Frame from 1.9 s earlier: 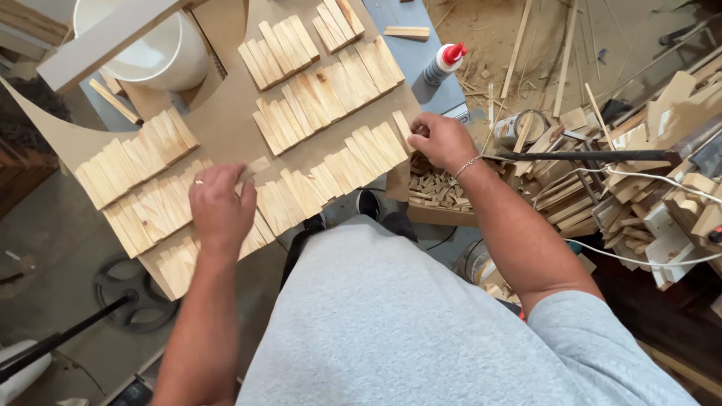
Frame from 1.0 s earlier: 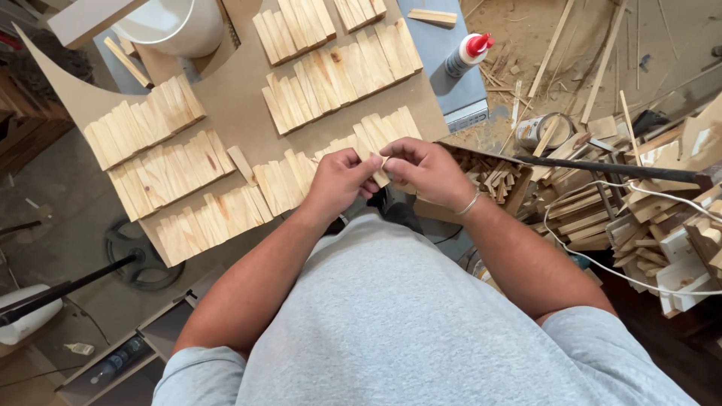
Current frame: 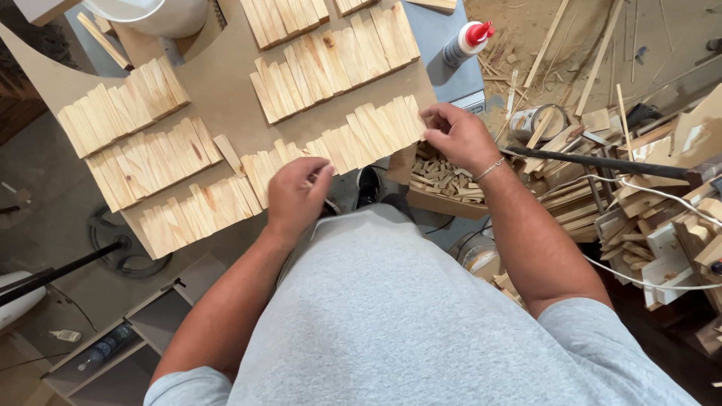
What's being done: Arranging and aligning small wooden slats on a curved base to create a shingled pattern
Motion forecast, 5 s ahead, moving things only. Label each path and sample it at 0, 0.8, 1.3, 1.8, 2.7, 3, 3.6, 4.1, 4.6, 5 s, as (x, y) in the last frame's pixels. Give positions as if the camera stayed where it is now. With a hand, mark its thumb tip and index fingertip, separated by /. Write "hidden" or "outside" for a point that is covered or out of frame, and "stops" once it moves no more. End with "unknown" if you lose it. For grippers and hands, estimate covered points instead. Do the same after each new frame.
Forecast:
small wooden slat: (229, 155) (229, 155) (229, 155) (229, 155) (208, 153) (306, 178) (418, 108) (419, 108) (419, 107) (423, 112)
left hand: (334, 169)/(333, 163) (283, 203)/(275, 197) (186, 185)/(179, 181) (202, 166)/(215, 154) (202, 164)/(200, 151) (295, 167)/(292, 167) (373, 160)/(370, 142) (407, 157)/(407, 114) (405, 145)/(405, 129) (354, 102)/(341, 80)
right hand: (429, 132)/(425, 118) (422, 146)/(417, 119) (345, 209)/(342, 202) (301, 214)/(305, 203) (246, 222)/(251, 201) (299, 190)/(306, 177) (429, 124)/(429, 119) (431, 124)/(427, 119) (429, 121)/(427, 115) (444, 118)/(443, 112)

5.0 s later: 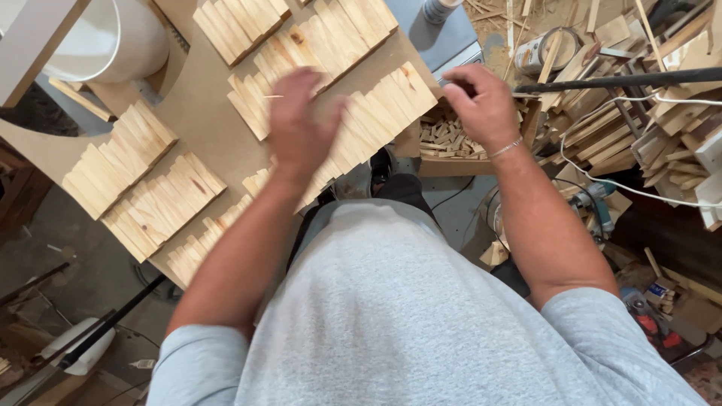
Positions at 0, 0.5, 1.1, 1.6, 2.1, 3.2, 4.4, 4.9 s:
bunch of wooden slats: (370, 121) (370, 121) (370, 121) (370, 121) (370, 121) (373, 125) (375, 130) (295, 138)
left hand: (345, 97)/(326, 77) (250, 183)/(245, 183) (282, 175)/(274, 173) (322, 142)/(316, 131) (342, 103)/(341, 92) (343, 126)/(346, 127) (349, 150)/(343, 144) (260, 162)/(258, 159)
right hand: (447, 85)/(444, 79) (398, 146)/(403, 146) (365, 159)/(367, 166) (379, 143)/(394, 144) (380, 140)/(392, 145) (385, 147)/(394, 151) (389, 149)/(410, 141) (302, 156)/(325, 138)

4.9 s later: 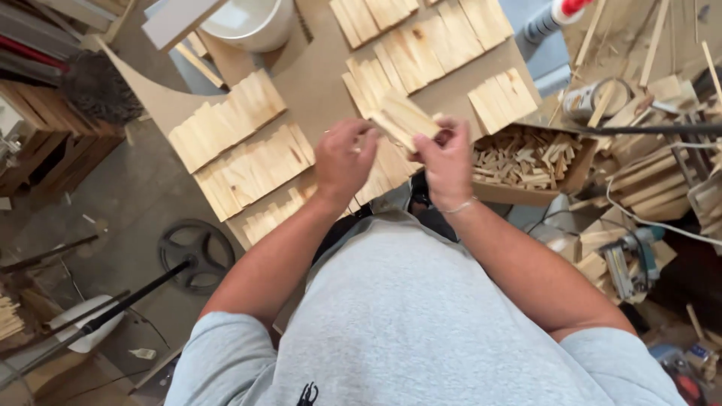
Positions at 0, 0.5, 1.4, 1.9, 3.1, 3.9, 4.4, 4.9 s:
bunch of wooden slats: (405, 121) (323, 106) (318, 114) stops
bunch of wooden slats: (443, 136) (443, 136) (443, 136) (440, 141) (465, 128) (470, 119) stops
left hand: (378, 133)/(377, 130) (303, 123)/(305, 120) (372, 149)/(375, 144) (423, 137)/(418, 134) (448, 130)/(453, 111) (461, 144)/(460, 132) (470, 137)/(468, 127) (470, 161)/(471, 152)
right hand: (417, 135)/(441, 121) (328, 124)/(345, 114) (448, 168)/(455, 172) (446, 157)/(457, 158) (474, 153)/(473, 149) (548, 118)/(560, 106) (550, 100)/(546, 97) (597, 95)/(595, 87)

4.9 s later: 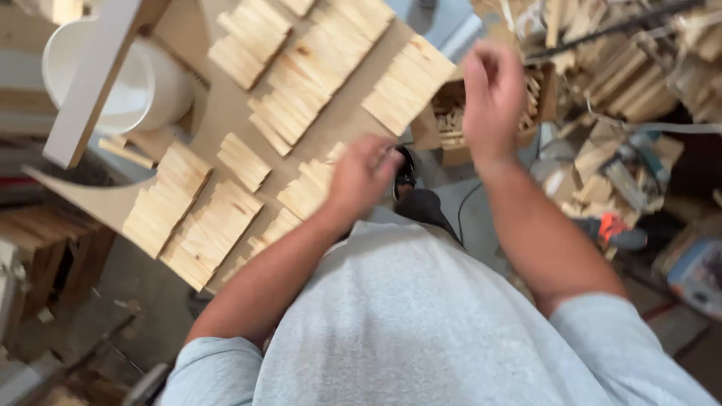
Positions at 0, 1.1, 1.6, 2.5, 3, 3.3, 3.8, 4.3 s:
narrow wooden slat: hidden (321, 179) (321, 179) (287, 182) (278, 176) (260, 167) (226, 146) (233, 141)
narrow wooden slat: hidden (332, 172) (332, 172) (300, 170) (294, 156) hidden hidden hidden
left hand: (397, 156)/(397, 145) (225, 268)/(227, 258) (241, 257)/(241, 246) (261, 237)/(253, 230) (293, 250)/(284, 239) (305, 256)/(292, 238) (249, 215)/(230, 206) (252, 188)/(234, 180)
right hand: (473, 59)/(470, 51) (356, 204)/(363, 199) (345, 196)/(360, 192) (313, 195)/(314, 193) (309, 186)/(299, 180) (288, 181)/(290, 178) (254, 163)/(255, 168) (266, 159)/(251, 165)

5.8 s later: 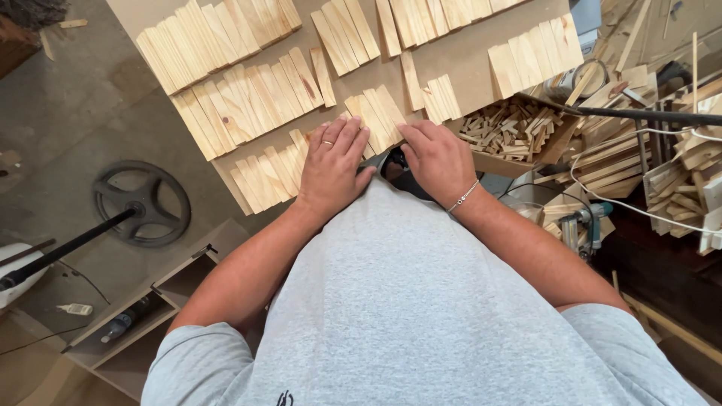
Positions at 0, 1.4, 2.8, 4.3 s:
left hand: (373, 172)/(367, 131) (250, 204)/(236, 193) (263, 224)/(248, 221) (284, 217)/(282, 197)
right hand: (403, 146)/(401, 129) (362, 166)/(364, 161) (371, 196)/(373, 191) (303, 189)/(312, 200)

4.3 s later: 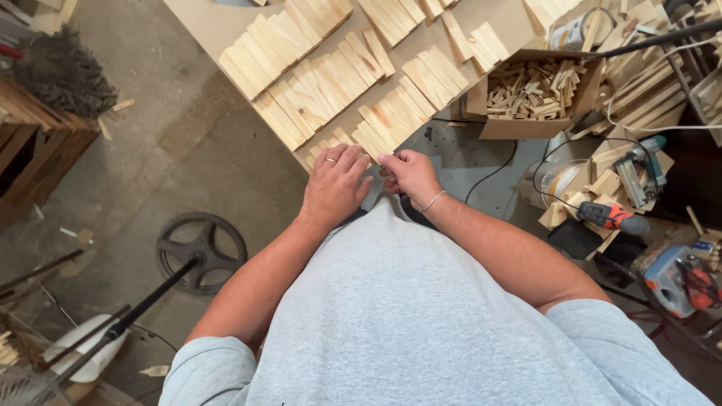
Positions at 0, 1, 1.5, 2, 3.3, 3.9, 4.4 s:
small bunch of wooden slats: (372, 142) (449, 112) (517, 28) (509, 27) (515, 21) stops
left hand: (372, 179)/(369, 158) (387, 169)/(375, 145) (500, 97)/(498, 72) (525, 72)/(523, 44) (536, 66)/(539, 28) (329, 71)/(326, 67) (399, 158)/(379, 134)
right hand: (378, 156)/(386, 168) (463, 123)/(462, 134) (534, 37)/(529, 53) (531, 45)/(530, 44) (533, 39)/(535, 39) (474, 124)/(473, 123) (402, 135)/(407, 143)

